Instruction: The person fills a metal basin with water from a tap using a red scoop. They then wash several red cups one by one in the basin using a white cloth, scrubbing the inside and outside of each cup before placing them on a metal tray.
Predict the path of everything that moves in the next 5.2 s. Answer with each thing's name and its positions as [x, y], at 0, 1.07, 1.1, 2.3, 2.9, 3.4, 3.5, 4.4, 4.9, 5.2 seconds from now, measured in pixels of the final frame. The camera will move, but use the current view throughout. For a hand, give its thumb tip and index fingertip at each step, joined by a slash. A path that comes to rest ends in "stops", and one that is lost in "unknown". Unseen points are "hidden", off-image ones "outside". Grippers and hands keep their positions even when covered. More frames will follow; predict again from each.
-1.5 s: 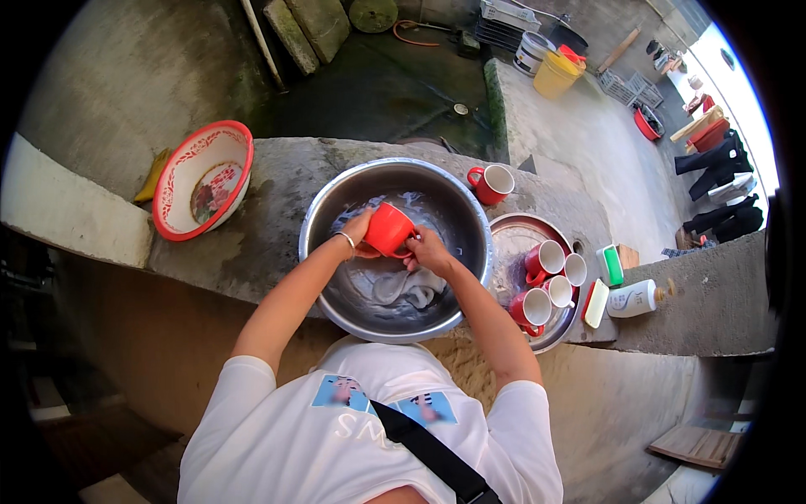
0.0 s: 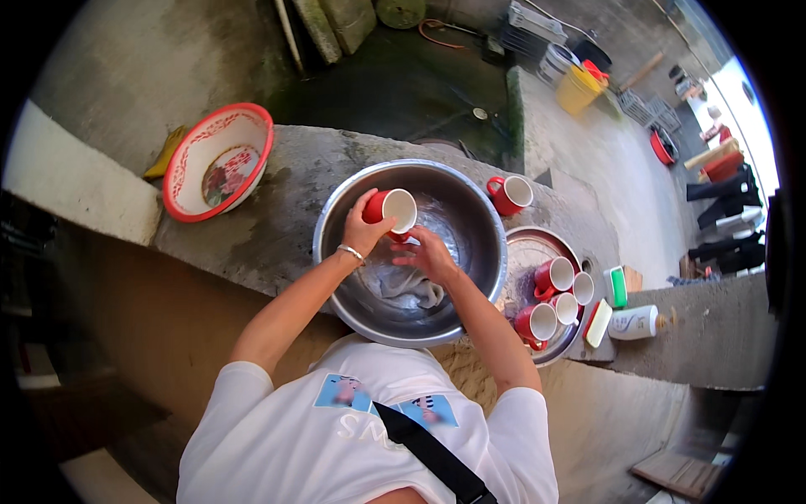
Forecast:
red mug with white interior: [392, 210] [575, 208] [575, 211] [573, 225] stops
red mug with white interior: [554, 276] [554, 276] [554, 276] [554, 247] [385, 240] [388, 239] [388, 240] [405, 247] [405, 256] [412, 237]
white dishcloth: [413, 287] [413, 287] [413, 287] [413, 287] [413, 287] [429, 234] [431, 251] [424, 219] [399, 226] [424, 266]
left hand: [394, 220]/[382, 192] [420, 260]/[444, 245] [420, 261]/[444, 246] [437, 271]/[451, 248] [388, 239]/[383, 230] [374, 226]/[377, 226] [371, 224]/[383, 227] [393, 244]/[401, 236] [402, 269]/[405, 260] [408, 259]/[414, 246]
right hand: [414, 227]/[401, 229] [570, 218]/[565, 215] [572, 222]/[567, 219] [549, 270]/[551, 265] [422, 268]/[419, 248] [431, 250]/[428, 237] [430, 241]/[431, 230] [418, 224]/[419, 224] [404, 226]/[402, 228] [427, 216]/[412, 217]

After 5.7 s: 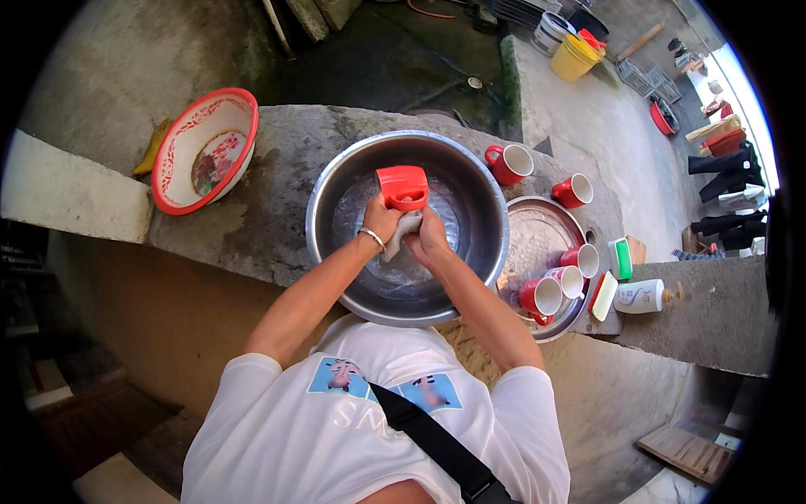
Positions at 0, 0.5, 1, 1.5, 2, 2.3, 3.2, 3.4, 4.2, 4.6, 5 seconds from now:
red mug with white interior: [403, 186] [393, 240] [392, 235] [390, 197] [396, 197] [397, 210] [399, 192] [398, 195] [381, 206] [401, 195] [402, 197]
white dishcloth: [401, 233] [412, 201] [429, 248] [405, 217] [398, 246] [398, 247] [400, 250] [400, 247] [401, 238] [411, 251] hidden
left hand: [406, 203]/[407, 193] [401, 233]/[400, 210] [401, 235]/[398, 204] [390, 181]/[392, 177] [399, 197]/[396, 166] [401, 181]/[403, 185] [390, 184]/[400, 163] [399, 173]/[397, 169] [375, 181]/[377, 187] [386, 177]/[395, 175] [392, 168]/[398, 178]
right hand: [418, 201]/[404, 199] [416, 207]/[415, 194] [399, 223]/[392, 225] [380, 225]/[385, 202] [400, 199]/[399, 189] [379, 247]/[389, 221] [396, 206]/[397, 198] [390, 231]/[389, 215] [402, 203]/[394, 207] [398, 210]/[394, 202] [381, 231]/[386, 206]

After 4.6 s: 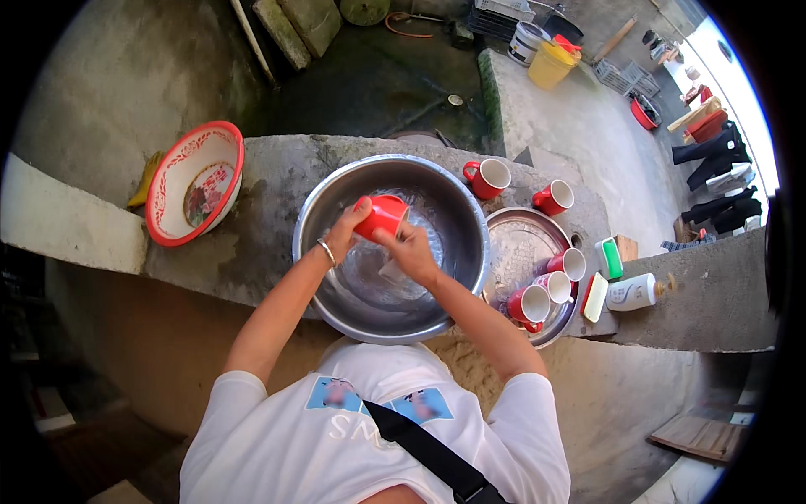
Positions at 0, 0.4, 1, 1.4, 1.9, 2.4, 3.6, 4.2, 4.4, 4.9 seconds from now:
red mug with white interior: [383, 218] [385, 219] [378, 227] [383, 219] [368, 235] [377, 229] [359, 226] [384, 210] [399, 211] [390, 239]
white dishcloth: [395, 271] hidden hidden hidden [404, 237] [397, 231] [396, 250] [397, 285] stops
left hand: [367, 201]/[377, 198] [373, 192]/[380, 202] [371, 191]/[384, 204] [372, 194]/[381, 197] [357, 209]/[366, 218] [363, 203]/[379, 206] [351, 198]/[361, 208] [358, 197]/[356, 204] [354, 203]/[356, 208] [375, 205]/[398, 211]
right hand: [381, 232]/[376, 225] [365, 254]/[369, 229] [383, 263]/[379, 243] [377, 255]/[373, 238] [403, 236]/[403, 236] [379, 256]/[380, 244] [399, 279]/[407, 263] [395, 224]/[392, 216] [405, 228]/[402, 221] [404, 256]/[402, 250]

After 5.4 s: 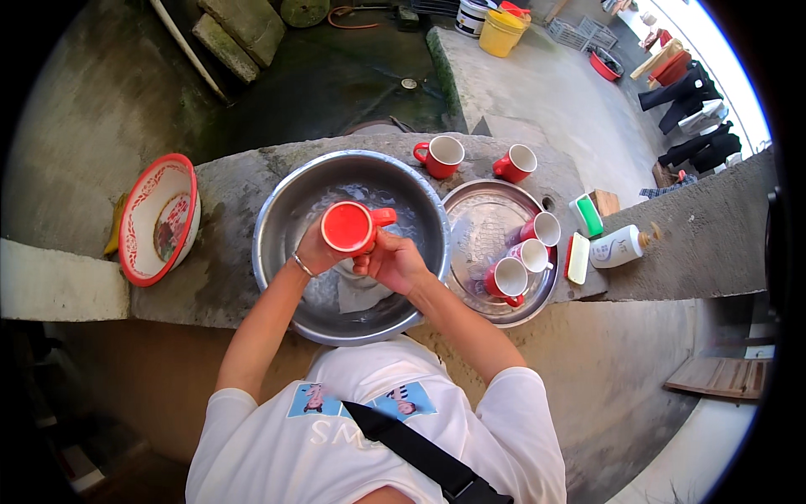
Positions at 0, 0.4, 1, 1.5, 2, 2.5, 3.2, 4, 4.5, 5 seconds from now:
red mug with white interior: [350, 228] [530, 163] [551, 169] stops
red mug with white interior: [506, 278] [506, 278] [506, 278] [506, 278] [505, 271] [336, 237] [346, 234] [333, 226] [346, 222] [343, 223]
white dishcloth: [360, 290] [360, 290] [360, 290] [360, 290] [360, 290] [360, 290] [373, 242] [357, 236] [352, 256] [348, 275]
left hand: [340, 210]/[365, 216] [344, 232]/[355, 233] [331, 237]/[341, 237] [347, 232]/[355, 232] [359, 234]/[366, 233] [319, 216]/[328, 216] [329, 209]/[334, 218] [303, 195]/[334, 204] [332, 199]/[342, 203] [341, 216]/[338, 203]
right hand: [383, 225]/[366, 234] [544, 176]/[540, 174] [550, 182]/[551, 177] [522, 236]/[527, 236] [506, 294]/[506, 285] [346, 253]/[354, 236] [358, 214]/[357, 215] [323, 266]/[321, 236] [329, 262]/[330, 234] [336, 257]/[337, 235]

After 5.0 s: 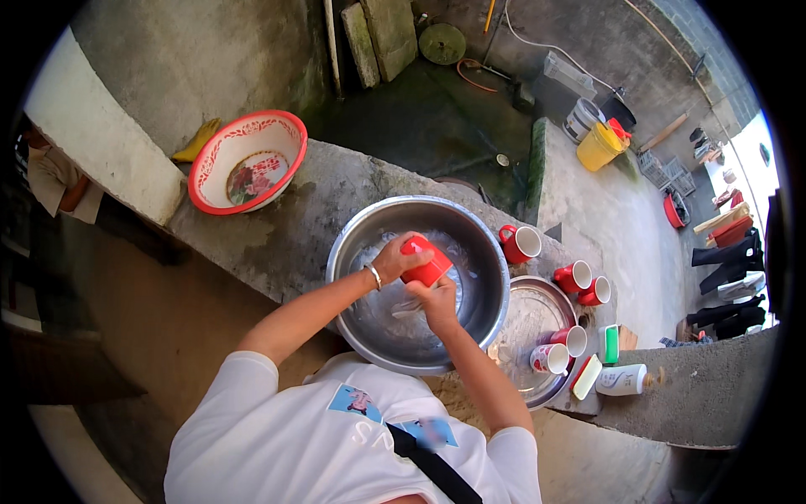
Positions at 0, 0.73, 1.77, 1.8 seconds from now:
red mug with white interior: [424, 261] [410, 252] [419, 262] [417, 262]
white dishcloth: [409, 306] [440, 315] [426, 292] [430, 287]
left hand: [428, 255]/[427, 242] [404, 221]/[400, 238] [425, 251]/[422, 245] [425, 250]/[422, 246]
right hand: [407, 286]/[415, 268] [412, 275]/[414, 259] [439, 266]/[433, 261] [431, 266]/[426, 260]

